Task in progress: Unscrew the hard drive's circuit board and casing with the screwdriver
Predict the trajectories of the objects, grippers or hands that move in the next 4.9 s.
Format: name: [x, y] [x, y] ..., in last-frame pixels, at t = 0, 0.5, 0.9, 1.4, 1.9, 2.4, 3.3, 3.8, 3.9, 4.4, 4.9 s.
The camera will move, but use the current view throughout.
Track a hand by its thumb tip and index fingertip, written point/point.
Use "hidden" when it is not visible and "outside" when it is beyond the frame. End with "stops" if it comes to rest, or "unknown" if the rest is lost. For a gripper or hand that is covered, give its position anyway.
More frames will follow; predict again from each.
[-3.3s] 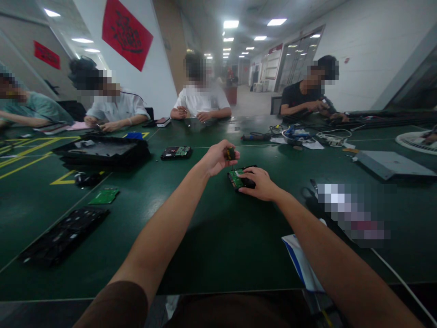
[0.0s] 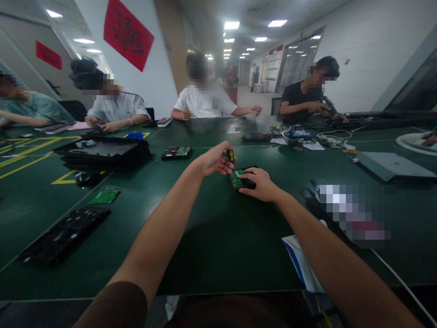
left hand: [233, 148]/[236, 159] [235, 145]/[239, 158] [232, 144]/[235, 154] [233, 141]/[236, 156] [235, 143]/[234, 151] [231, 142]/[234, 154] [240, 141]/[238, 152] [237, 142]/[237, 150] [238, 143]/[239, 152] [238, 146]/[239, 151] [235, 145]/[236, 150]

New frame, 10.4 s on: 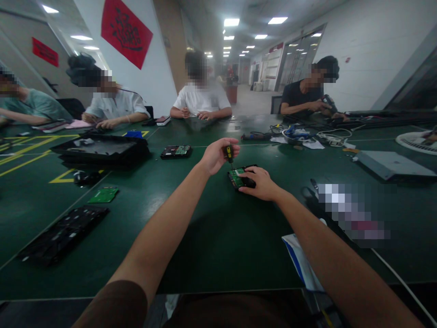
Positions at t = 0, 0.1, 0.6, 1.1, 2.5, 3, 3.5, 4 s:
left hand: [230, 142]/[236, 142] [229, 141]/[235, 143] [235, 144]/[233, 146] [228, 142]/[232, 143] [229, 142]/[232, 142] [235, 141]/[236, 145] [230, 144]/[233, 144] [238, 143]/[235, 148]

